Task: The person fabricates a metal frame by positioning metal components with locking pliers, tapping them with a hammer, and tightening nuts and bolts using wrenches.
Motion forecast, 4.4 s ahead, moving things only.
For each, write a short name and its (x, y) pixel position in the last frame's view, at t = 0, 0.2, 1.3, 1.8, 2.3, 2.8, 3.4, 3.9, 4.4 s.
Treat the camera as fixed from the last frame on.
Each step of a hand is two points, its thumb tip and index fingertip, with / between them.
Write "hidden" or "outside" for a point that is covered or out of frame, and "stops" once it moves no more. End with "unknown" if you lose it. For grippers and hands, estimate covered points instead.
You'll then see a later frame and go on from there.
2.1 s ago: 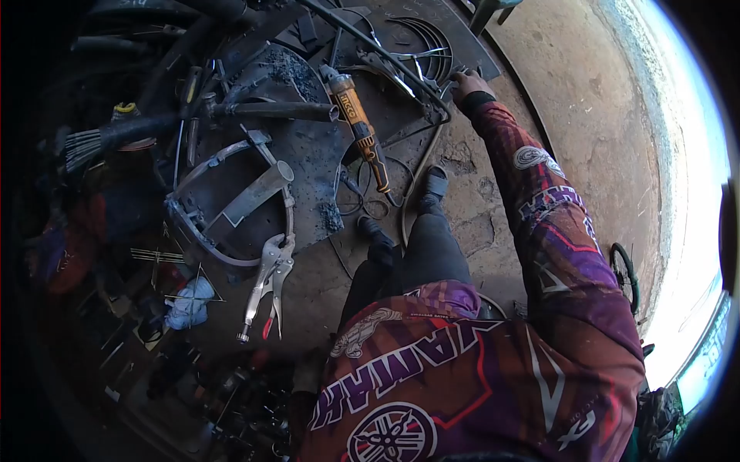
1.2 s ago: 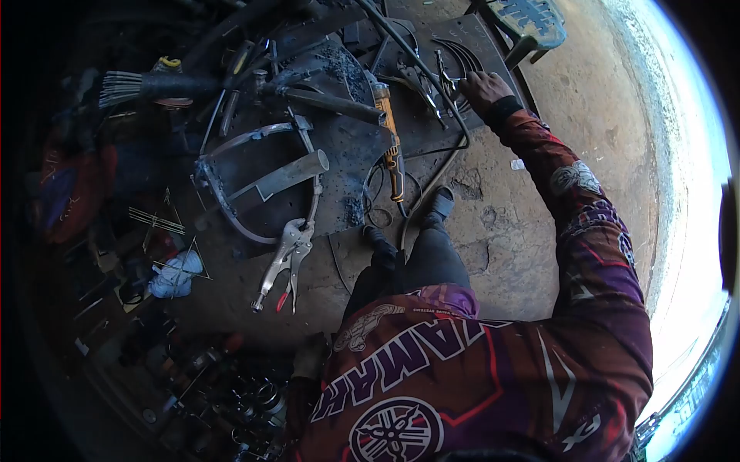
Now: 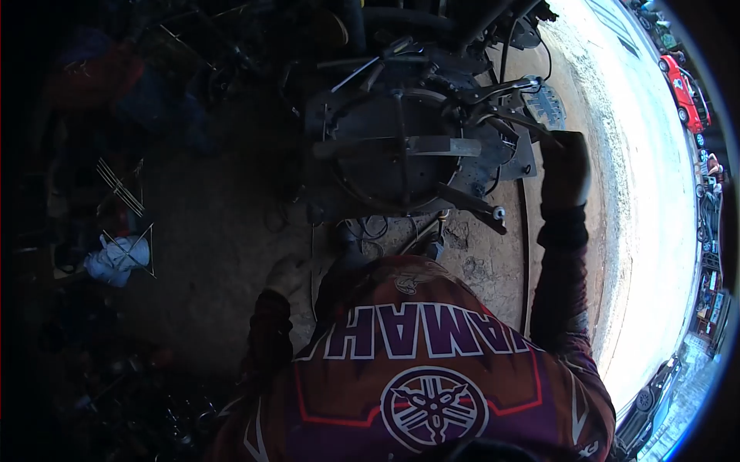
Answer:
silver locking pliers: (497, 104) (469, 95) (292, 93) (297, 133) (334, 225) (336, 214) (323, 194) stops
left hand: (309, 261)/(303, 256) (259, 207)/(257, 200) (283, 93)/(287, 90) (268, 132)/(288, 114) (307, 220)/(326, 206) (306, 209)/(321, 196) (313, 138)/(316, 115) (337, 129)/(333, 121) (338, 134)/(330, 124)
right hand: (540, 139)/(546, 141) (551, 142)/(557, 137) (398, 283)/(412, 262) (352, 244)/(366, 231) (310, 240)/(322, 237) (317, 224)/(318, 235) (334, 210)/(349, 221) (346, 189)/(357, 196) (347, 190)/(360, 197)

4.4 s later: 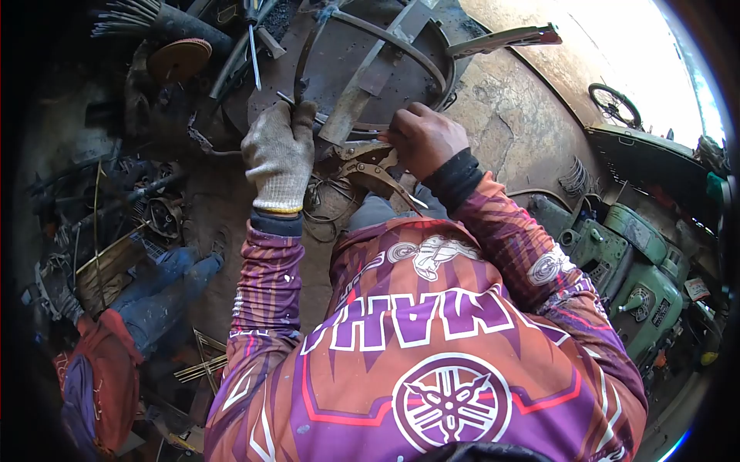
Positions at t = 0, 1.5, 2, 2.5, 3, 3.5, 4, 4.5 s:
ball-peen hammer: outside outside outside (445, 9) (567, 104) (455, 163) (453, 169) (439, 158)
left hand: (314, 108)/(293, 111) (355, 141)/(312, 109) (357, 141)/(329, 116) (352, 137)/(301, 110) (348, 130)/(279, 107) (344, 136)/(288, 105) (296, 107)/(292, 107) (289, 104)/(294, 101)
right hand: (385, 137)/(401, 130) (529, 37)/(516, 42) outside outside (557, 147)/(558, 141) (477, 192)/(485, 181) (476, 196)/(485, 182) (469, 186)/(478, 169)

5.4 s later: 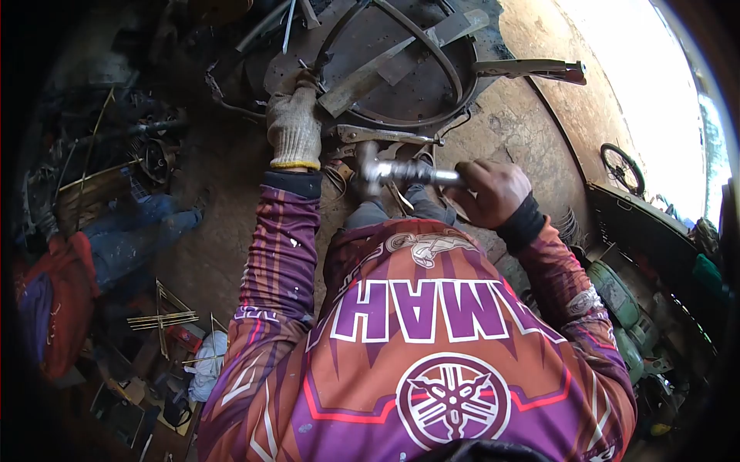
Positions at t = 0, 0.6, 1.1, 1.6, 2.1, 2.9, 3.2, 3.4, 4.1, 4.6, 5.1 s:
ball-peen hammer: (407, 172) (406, 143) (394, 182) (381, 223) (404, 145) (399, 142) (372, 211) (394, 180) (436, 138) (424, 145) (431, 142)
right hand: (447, 191)/(464, 178) (445, 176)/(463, 164) (438, 199)/(457, 184) (434, 204)/(448, 188) (437, 178)/(456, 169) (439, 160)/(460, 152) (430, 207)/(446, 190) (442, 199)/(459, 184) (462, 173)/(468, 174) (446, 176)/(452, 176) (445, 182)/(455, 185)

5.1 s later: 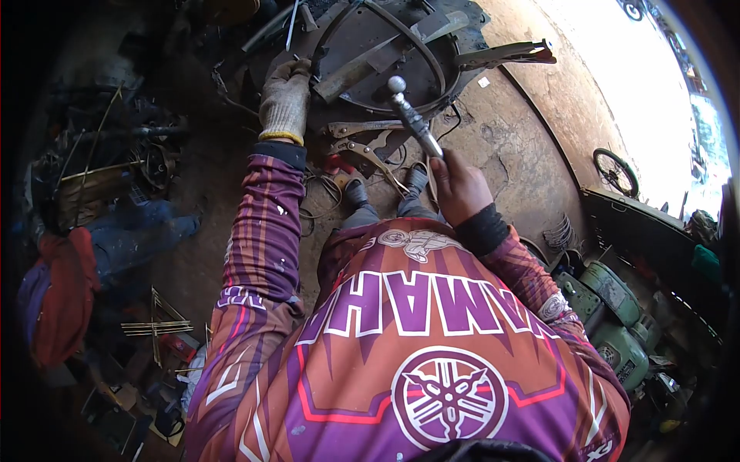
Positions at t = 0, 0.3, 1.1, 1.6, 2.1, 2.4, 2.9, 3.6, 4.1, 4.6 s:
ball-peen hammer: (415, 122) (415, 130) (428, 134) (492, 178) (548, 129) (552, 78) (524, 27) (469, 4) (437, 2) outside
left hand: (308, 63)/(307, 65) (308, 63)/(308, 64) (306, 63)/(306, 66) (312, 81)/(292, 70) (350, 82)/(341, 63) (353, 85)/(345, 60) (360, 96)/(338, 79) (378, 83)/(345, 55) (377, 94)/(334, 68) (381, 76)/(340, 55)
right hand: (431, 163)/(441, 168) (435, 161)/(445, 168) (446, 173)/(454, 176) (498, 212)/(494, 214) (554, 155)/(548, 160) (560, 107)/(551, 113) (542, 55)/(535, 65) (488, 18)/(483, 19) (455, 10)/(451, 7) outside

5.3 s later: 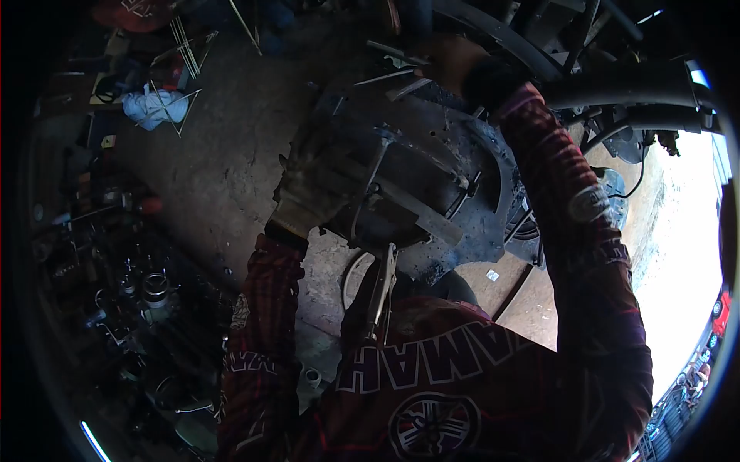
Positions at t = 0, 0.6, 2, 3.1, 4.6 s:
flat screwdriver: (393, 75) (393, 75) (393, 75) (407, 82) (415, 95)
left hand: (351, 180)/(357, 152) (366, 192)/(347, 142) stops
right hand: (419, 65)/(413, 50) (365, 63)/(372, 60) (400, 58)/(405, 49) (436, 83)/(426, 74) (421, 76)/(407, 71)

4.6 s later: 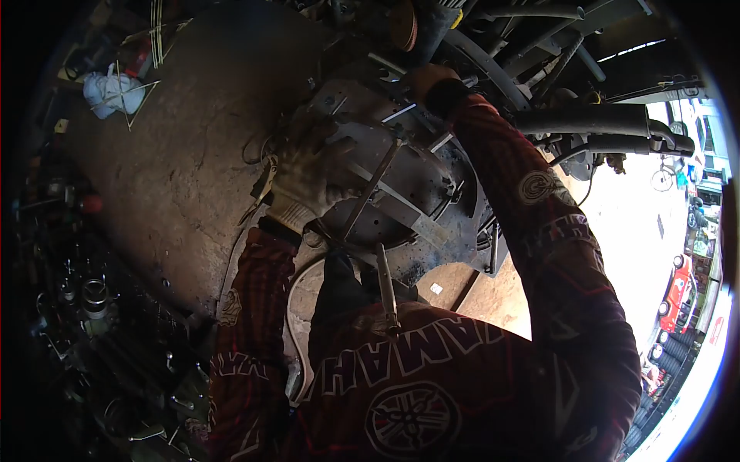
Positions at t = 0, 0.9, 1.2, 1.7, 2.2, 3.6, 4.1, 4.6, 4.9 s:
left hand: (366, 190)/(349, 139) (354, 179)/(352, 147) (356, 172)/(358, 144) (365, 175)/(371, 141) (362, 177)/(367, 143) (347, 195)/(344, 143) (359, 189)/(344, 143) (363, 181)/(362, 149) (363, 174)/(355, 140)
right hand: (416, 92)/(402, 86) (430, 113)/(431, 104) (414, 151)/(402, 141) (383, 186)/(362, 184) (380, 189)/(356, 188) (363, 40)/(369, 34) (399, 74)/(401, 66) (380, 186)/(369, 179) (377, 197)/(358, 190)

